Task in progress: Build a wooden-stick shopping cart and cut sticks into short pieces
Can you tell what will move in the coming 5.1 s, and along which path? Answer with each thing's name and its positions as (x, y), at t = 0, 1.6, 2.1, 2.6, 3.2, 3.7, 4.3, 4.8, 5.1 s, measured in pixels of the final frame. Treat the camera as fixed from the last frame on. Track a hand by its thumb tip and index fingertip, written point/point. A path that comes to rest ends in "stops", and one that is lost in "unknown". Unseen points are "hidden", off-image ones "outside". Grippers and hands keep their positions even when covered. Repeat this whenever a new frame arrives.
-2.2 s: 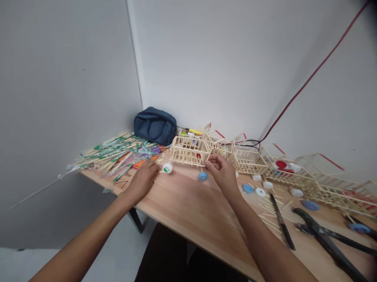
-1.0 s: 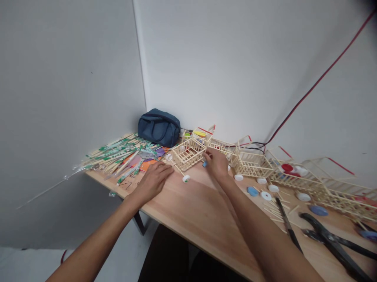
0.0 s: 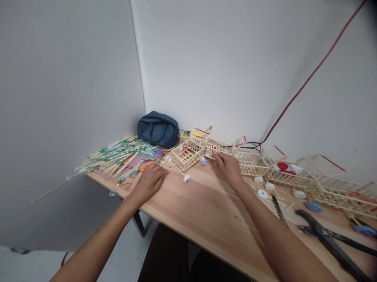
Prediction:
pair of wooden chopsticks: hidden hidden hidden hidden hidden hidden (92, 150) (154, 167) (233, 196)
clear and green chopstick wrapper: hidden hidden hidden hidden hidden hidden (92, 150) (154, 167) (234, 195)
left hand: (166, 174)/(169, 175) (249, 193)/(248, 198) (219, 182)/(222, 184) (225, 184)/(227, 186) (189, 178)/(198, 178) unknown
right hand: (216, 156)/(211, 160) (226, 215)/(228, 219) (346, 184)/(294, 186) (279, 178)/(256, 185) (240, 181)/(231, 186) (232, 184)/(226, 191) (228, 184)/(224, 193) (233, 188)/(220, 185) (255, 177)/(235, 175)

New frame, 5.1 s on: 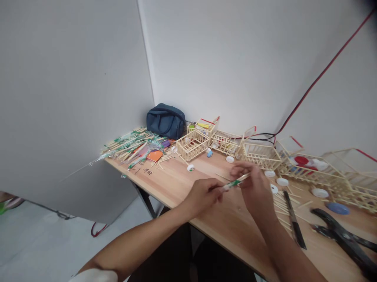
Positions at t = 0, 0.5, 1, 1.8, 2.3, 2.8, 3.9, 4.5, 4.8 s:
pair of wooden chopsticks: (232, 185) (281, 179) (264, 178) (252, 164) (272, 168) (344, 194) (279, 181) (291, 177) (298, 174)
clear and green chopstick wrapper: (233, 184) (282, 178) (264, 178) (245, 171) (258, 174) (235, 160) hidden hidden hidden
light blue bottle cap: (257, 181) (257, 181) (257, 181) (257, 181) (257, 181) (257, 181) (257, 181) (262, 178) (265, 176)
white bottle cap with a hole: (274, 189) (274, 189) (274, 189) (274, 189) (274, 189) (274, 189) (274, 189) (264, 181) (258, 177)
left hand: (226, 191)/(224, 199) (258, 188)/(259, 198) (249, 186)/(246, 196) (248, 174)/(244, 185) (252, 181)/(247, 192) (238, 159)/(238, 169) unknown
right hand: (256, 167)/(236, 164) (323, 161)/(297, 166) (293, 158)/(274, 171) (270, 160)/(252, 155) (287, 157)/(272, 162) outside (272, 190)/(275, 185) (282, 183)/(283, 180) (280, 178)/(275, 173)

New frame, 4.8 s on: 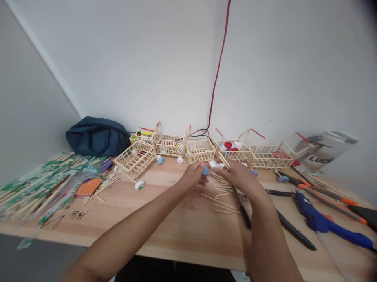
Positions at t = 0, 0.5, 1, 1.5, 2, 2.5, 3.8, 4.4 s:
pair of wooden chopsticks: (224, 161) (253, 164) (300, 174) (313, 176) (308, 175) (295, 173) (231, 175) (202, 165)
light blue bottle cap: (206, 171) (194, 168) (229, 140) (227, 145) (226, 148) (226, 148) hidden hidden
white bottle cap with a hole: (201, 172) (191, 169) (242, 144) hidden hidden hidden hidden hidden
short wooden stick: (196, 185) (196, 185) (196, 185) hidden hidden hidden (186, 182) (181, 186)
thin wooden toothpick: (173, 181) (173, 181) (173, 181) (173, 181) (173, 181) (173, 181) (168, 191) (116, 195)
left hand: (205, 164)/(211, 170) (199, 157)/(199, 162) (238, 143)/(243, 143) (237, 144)/(243, 147) (221, 170)/(226, 173) (214, 185)/(218, 182) (178, 189)/(176, 188) (156, 198)/(157, 196)
right hand: (214, 169)/(212, 165) (251, 143)/(236, 145) (343, 157)/(303, 155) (360, 162)/(313, 158) (351, 159)/(308, 157) (332, 154)/(295, 155) (238, 142)/(225, 151) (190, 169)/(191, 177)

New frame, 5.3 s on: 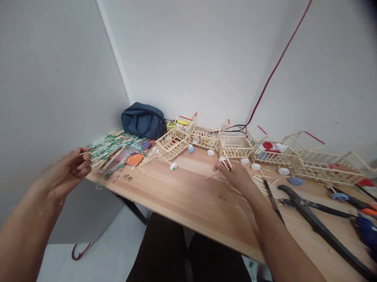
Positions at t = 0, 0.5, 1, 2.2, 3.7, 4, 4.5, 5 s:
pair of wooden chopsticks: (227, 164) (230, 163) hidden (217, 139) (198, 137) stops
left hand: (89, 150)/(91, 151) (139, 120)/(142, 124) unknown

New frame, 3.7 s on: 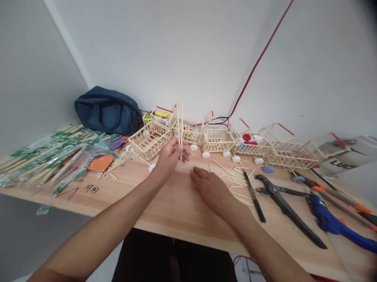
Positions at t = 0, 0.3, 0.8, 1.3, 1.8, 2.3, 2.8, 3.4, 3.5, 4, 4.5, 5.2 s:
pair of wooden chopsticks: (180, 133) (182, 134) (181, 135) (182, 134) (183, 136) (183, 136) (181, 133) (194, 139) (196, 141) (196, 140) (195, 140) (210, 152)
left hand: (185, 146)/(186, 145) (185, 147)/(186, 145) (186, 147)/(185, 146) (186, 147)/(186, 146) (187, 148)/(187, 147) (185, 148)/(186, 147) (182, 148)/(185, 146) (191, 157)/(194, 157) (192, 158)/(195, 158) (193, 157)/(195, 161) (194, 155)/(195, 161) (212, 172)/(210, 175)
right hand: (195, 181)/(191, 175) (196, 174)/(194, 176) (199, 169)/(195, 173) (199, 171)/(197, 174) (209, 180)/(207, 180) (196, 184)/(195, 188) (181, 185)/(174, 187) (205, 181)/(206, 186) (204, 180)/(207, 188) (193, 168)/(203, 180) (187, 174)/(187, 176) (187, 199)/(198, 206)

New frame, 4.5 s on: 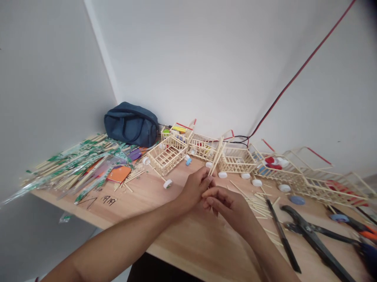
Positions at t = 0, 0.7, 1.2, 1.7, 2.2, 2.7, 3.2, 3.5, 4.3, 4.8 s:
pair of wooden chopsticks: (216, 161) (232, 175) (221, 155) (220, 161) (231, 184) (232, 181) (226, 198) (231, 190) (219, 196) (223, 184)
left hand: (214, 177)/(214, 182) (235, 200)/(231, 201) (216, 172)/(214, 178) (219, 176)/(219, 179) (234, 194)/(230, 197) (222, 189)/(223, 195) (213, 195)/(212, 198) (215, 172)/(214, 172) (226, 187)/(220, 192) (228, 189)/(225, 193)
right hand: (207, 197)/(205, 200) (206, 228)/(219, 239) (221, 212)/(234, 225) (255, 154)/(250, 147) (247, 165)/(250, 148) (250, 170)/(242, 165) (236, 200)/(234, 207) (237, 199)/(231, 204) (218, 203)/(215, 210) (219, 201)/(216, 202)

